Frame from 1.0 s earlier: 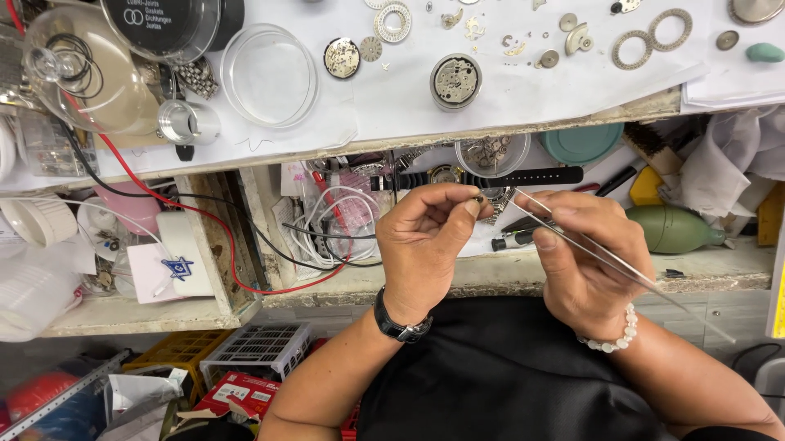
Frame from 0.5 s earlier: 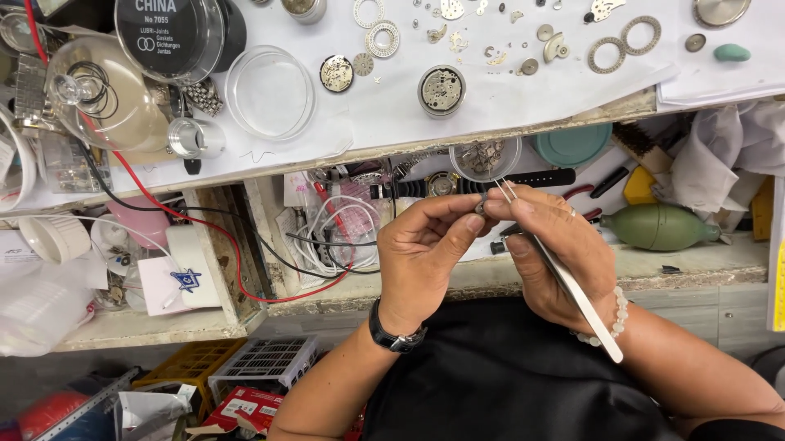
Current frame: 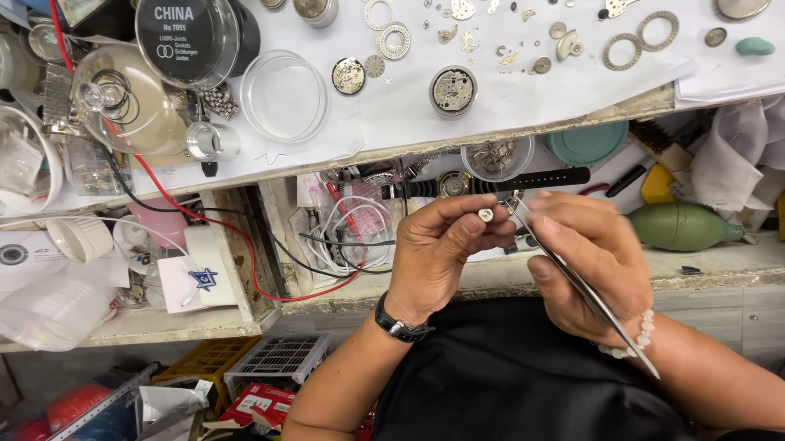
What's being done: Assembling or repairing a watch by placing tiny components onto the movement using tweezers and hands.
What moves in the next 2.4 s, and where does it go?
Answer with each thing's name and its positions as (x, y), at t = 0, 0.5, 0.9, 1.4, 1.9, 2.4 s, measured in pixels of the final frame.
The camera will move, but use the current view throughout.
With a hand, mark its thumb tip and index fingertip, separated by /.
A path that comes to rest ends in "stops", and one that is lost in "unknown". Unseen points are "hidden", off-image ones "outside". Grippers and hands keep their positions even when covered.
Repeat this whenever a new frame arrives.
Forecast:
metal tweezers: (584, 290) (556, 300) (556, 301) (583, 244) (586, 206) (586, 270)
small round silver watch part: (486, 214) (482, 214) (490, 216) (524, 146) (530, 108) (530, 108)
left hand: (479, 223)/(490, 199) (473, 221)/(491, 199) (471, 221)/(494, 187) (474, 208)/(460, 233) (489, 200)/(488, 238) (497, 218)/(498, 212)
right hand: (542, 262)/(541, 224) (516, 266)/(521, 258) (524, 268)/(520, 261) (553, 194)/(545, 196) (557, 156)/(560, 157) (547, 233)/(565, 227)

